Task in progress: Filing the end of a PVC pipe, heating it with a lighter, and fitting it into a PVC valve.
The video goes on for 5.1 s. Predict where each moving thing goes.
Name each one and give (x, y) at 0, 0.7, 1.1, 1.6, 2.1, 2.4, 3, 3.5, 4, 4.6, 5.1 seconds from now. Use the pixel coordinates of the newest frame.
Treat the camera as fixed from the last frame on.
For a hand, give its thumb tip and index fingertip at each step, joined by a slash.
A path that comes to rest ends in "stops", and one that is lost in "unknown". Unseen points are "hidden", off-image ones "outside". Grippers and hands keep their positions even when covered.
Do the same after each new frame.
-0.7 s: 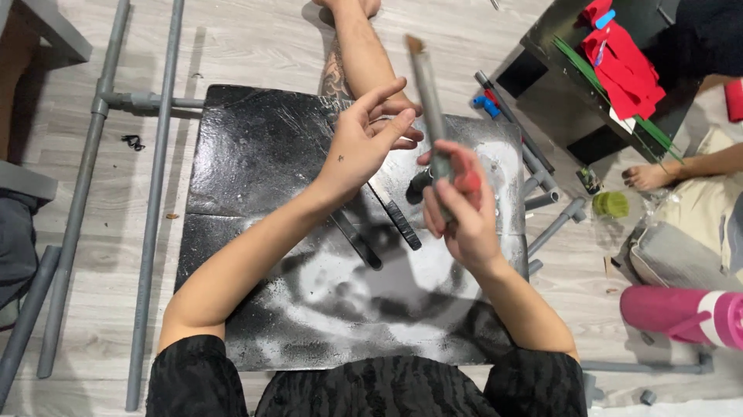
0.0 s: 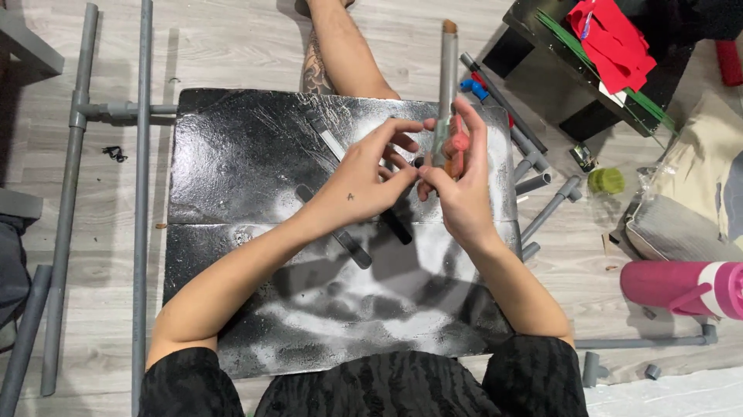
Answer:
PVC pipe with red-handled valve: (446, 114) (382, 110) (395, 119) (397, 118) (352, 105) (306, 82) (310, 92) (294, 94) (302, 100) (288, 86) (299, 85)
short gray PVC pipe with stepped coupling: hidden hidden (441, 184) (441, 184) (441, 184) (441, 184) (441, 184) (437, 159) (466, 115) (434, 129) (441, 150)
left hand: (410, 171)/(422, 128) (386, 103)/(404, 103) (385, 116)/(414, 110) (385, 116)/(421, 99) (395, 133)/(394, 107) (334, 92)/(332, 57) (361, 105)/(354, 78) (337, 94)/(344, 84) (350, 109)/(358, 99) (343, 100)/(349, 78) (361, 120)/(374, 94)
right hand: (421, 169)/(461, 99) (390, 198)/(414, 138) (380, 193)/(393, 179) (377, 195)/(387, 160) (408, 169)/(402, 141) (419, 153)/(413, 144) (445, 132)/(444, 132) (443, 184)/(453, 166) (461, 129)/(481, 104) (422, 150)/(446, 118) (431, 156)/(440, 133)

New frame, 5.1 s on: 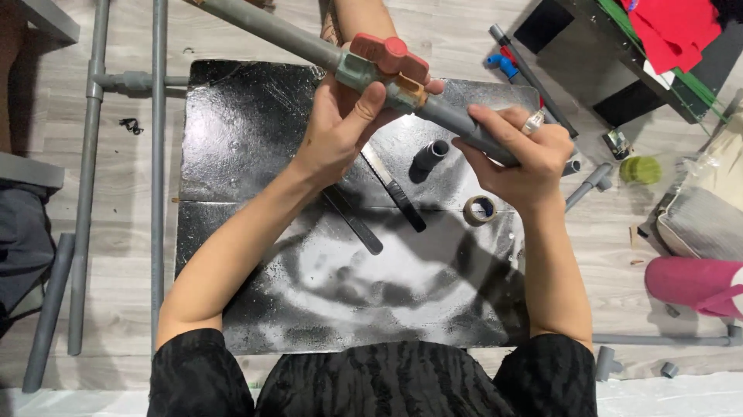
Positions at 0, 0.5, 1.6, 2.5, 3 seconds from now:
PVC pipe with red-handled valve: (316, 50) (280, 86) (259, 89) (259, 117) (289, 79)
short gray PVC pipe with stepped coupling: (474, 131) (447, 131) (411, 159) (400, 174) (417, 166)
left hand: (384, 92)/(401, 62) (364, 107)/(346, 80) (300, 82)/(340, 90) (302, 102)/(355, 107) (402, 130)/(381, 65)
right hand: (459, 135)/(472, 109) (443, 143)/(454, 104) (409, 175)/(407, 147) (384, 178)/(414, 173) (412, 167)/(417, 164)

